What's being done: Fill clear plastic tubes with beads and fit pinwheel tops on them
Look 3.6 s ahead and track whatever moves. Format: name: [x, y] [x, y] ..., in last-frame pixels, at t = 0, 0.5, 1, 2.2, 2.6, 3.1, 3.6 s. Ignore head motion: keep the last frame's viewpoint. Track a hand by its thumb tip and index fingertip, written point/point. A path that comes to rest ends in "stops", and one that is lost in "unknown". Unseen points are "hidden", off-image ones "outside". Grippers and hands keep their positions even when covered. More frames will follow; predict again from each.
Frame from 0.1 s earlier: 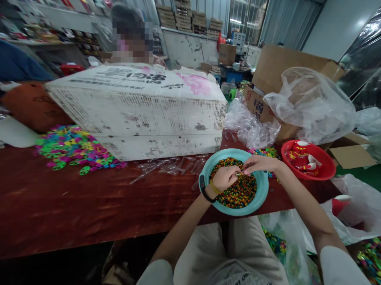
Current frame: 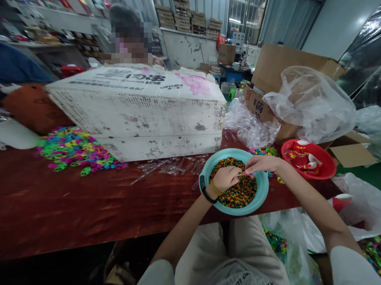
clear plastic tube: [240, 174] [243, 171] hidden [226, 174] [228, 189] [237, 208] [233, 213]
pink and blue pinwheel top: [250, 174] [252, 173] [245, 168] [218, 158] [211, 172] [212, 200] [216, 193]
left hand: [235, 176]/[241, 175] [241, 174]/[244, 175] [245, 173]/[243, 173] [216, 161]/[224, 166] [214, 177]/[223, 178] [212, 209]/[225, 213] [213, 204]/[227, 207]
right hand: [245, 175]/[247, 176] [245, 172]/[252, 172] [241, 171]/[243, 171] [226, 183]/[223, 170] [235, 186]/[224, 184] [239, 193]/[234, 210] [234, 197]/[227, 223]

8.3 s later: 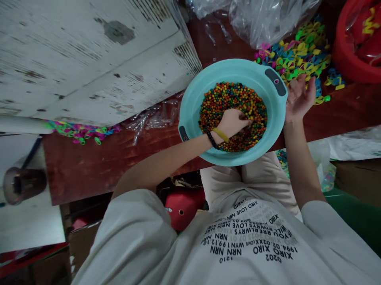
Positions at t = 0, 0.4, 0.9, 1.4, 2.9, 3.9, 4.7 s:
clear plastic tube: [245, 120] [220, 126] [225, 117] [231, 107] hidden hidden hidden
left hand: [251, 121]/[243, 125] [214, 127]/[215, 125] [246, 122]/[245, 120] [232, 117]/[232, 111] [235, 125]/[234, 132] [241, 128]/[243, 132] [249, 101]/[248, 101]
right hand: [321, 73]/[299, 78] [313, 78]/[304, 76] [320, 82]/[315, 74] [312, 77]/[307, 75] [310, 80]/[300, 73] [315, 78]/[304, 72] [314, 81]/[307, 73]

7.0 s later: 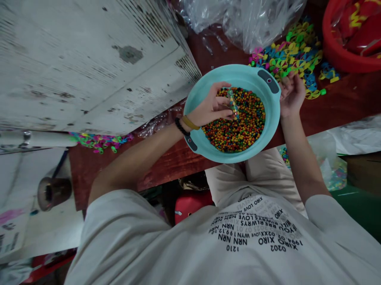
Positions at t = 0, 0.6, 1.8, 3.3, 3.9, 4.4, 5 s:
light blue basin of beads: [232, 113] [230, 113] [226, 123] stops
clear plastic tube: [233, 103] [230, 103] [231, 110] [220, 115] [207, 114] [205, 106] [206, 126]
yellow and blue pinwheel top: hidden hidden [244, 92] [229, 113] [206, 92] [188, 83] [171, 103]
left hand: [233, 114]/[235, 89] [233, 113]/[229, 97] [229, 117]/[234, 104] [226, 119]/[227, 108] [199, 100]/[213, 104] [182, 94]/[211, 87] [167, 116]/[205, 109]
right hand: [299, 74]/[288, 75] [293, 77]/[270, 75] [247, 94]/[239, 91] [225, 118]/[237, 117] [201, 66]/[222, 96] [204, 115]/[209, 112] [206, 113]/[205, 120]

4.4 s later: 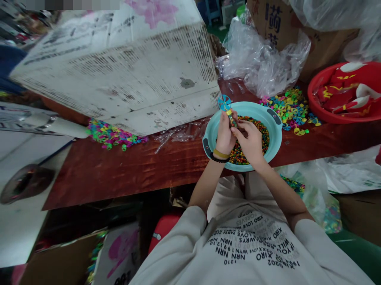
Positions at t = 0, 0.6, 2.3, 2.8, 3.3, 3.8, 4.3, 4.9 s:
clear plastic tube: [232, 121] [234, 133] hidden hidden hidden hidden hidden hidden
yellow and blue pinwheel top: [226, 105] [216, 114] [235, 236] hidden hidden hidden hidden hidden
left hand: [221, 111]/[237, 111] [215, 120]/[235, 122] [245, 240]/[240, 238] unknown

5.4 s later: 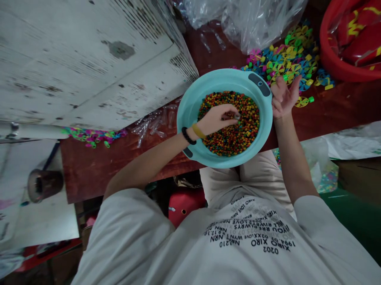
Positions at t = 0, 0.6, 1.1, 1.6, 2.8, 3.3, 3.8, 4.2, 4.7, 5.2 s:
clear plastic tube: [233, 116] [231, 108] [229, 102] hidden [233, 113] [230, 104] [228, 92] [231, 102] [236, 114] [224, 108]
left hand: [235, 120]/[238, 116] [233, 138]/[236, 143] [230, 105]/[233, 104] [240, 136]/[244, 142] [235, 120]/[237, 116] [228, 139]/[232, 144] [231, 101]/[231, 96] [237, 131]/[242, 133] [236, 116]/[239, 115] [224, 105]/[226, 101]
right hand: [291, 73]/[271, 81] [293, 73]/[274, 85] [293, 69]/[285, 80] [295, 69]/[287, 79] [297, 69]/[287, 81] [295, 69]/[289, 79] [294, 71]/[290, 79] [296, 68]/[287, 77] [292, 66]/[269, 85] [300, 69]/[264, 86]

